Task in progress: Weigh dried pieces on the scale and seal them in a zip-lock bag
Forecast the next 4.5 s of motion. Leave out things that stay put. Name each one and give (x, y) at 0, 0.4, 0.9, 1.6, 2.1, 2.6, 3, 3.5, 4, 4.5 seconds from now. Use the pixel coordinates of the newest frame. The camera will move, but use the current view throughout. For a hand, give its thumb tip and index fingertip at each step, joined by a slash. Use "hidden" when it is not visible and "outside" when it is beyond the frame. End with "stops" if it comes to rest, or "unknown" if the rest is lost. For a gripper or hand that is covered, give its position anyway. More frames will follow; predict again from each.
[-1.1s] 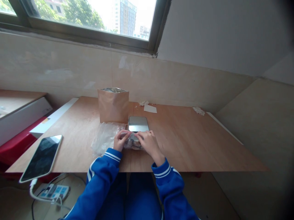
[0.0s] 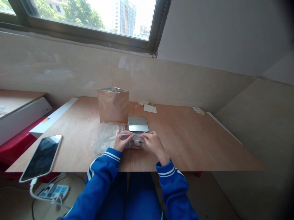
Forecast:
filled clear zip-lock bag: (136, 141) (134, 142) (134, 139) (136, 138) (164, 137) (166, 134) (163, 127) (172, 124) stops
left hand: (133, 135)/(134, 136) (134, 136)/(134, 136) (127, 130)/(130, 133) (119, 128)/(125, 132) (121, 129)/(127, 138) (123, 130)/(129, 139) (124, 130)/(129, 140) (125, 126)/(130, 131) (109, 94)/(109, 91) (114, 93)/(115, 94)
right hand: (141, 135)/(138, 138) (138, 135)/(136, 138) (143, 135)/(141, 136) (149, 133)/(145, 138) (177, 125)/(173, 133) (163, 137)/(169, 134) (157, 127)/(161, 126) (159, 125)/(164, 122) (167, 124)/(171, 122) (167, 124)/(171, 122)

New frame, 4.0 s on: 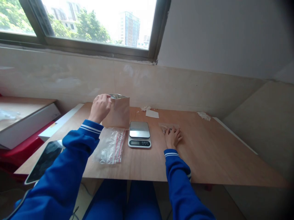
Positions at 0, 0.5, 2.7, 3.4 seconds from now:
brown kraft paper pouch: (116, 112) (116, 113) (115, 119) (114, 117)
handful of dark dried pieces: hidden hidden (117, 113) (112, 106)
left hand: (110, 100)/(111, 98) (115, 99)/(117, 101) (115, 117)/(122, 112) (114, 110)/(118, 104)

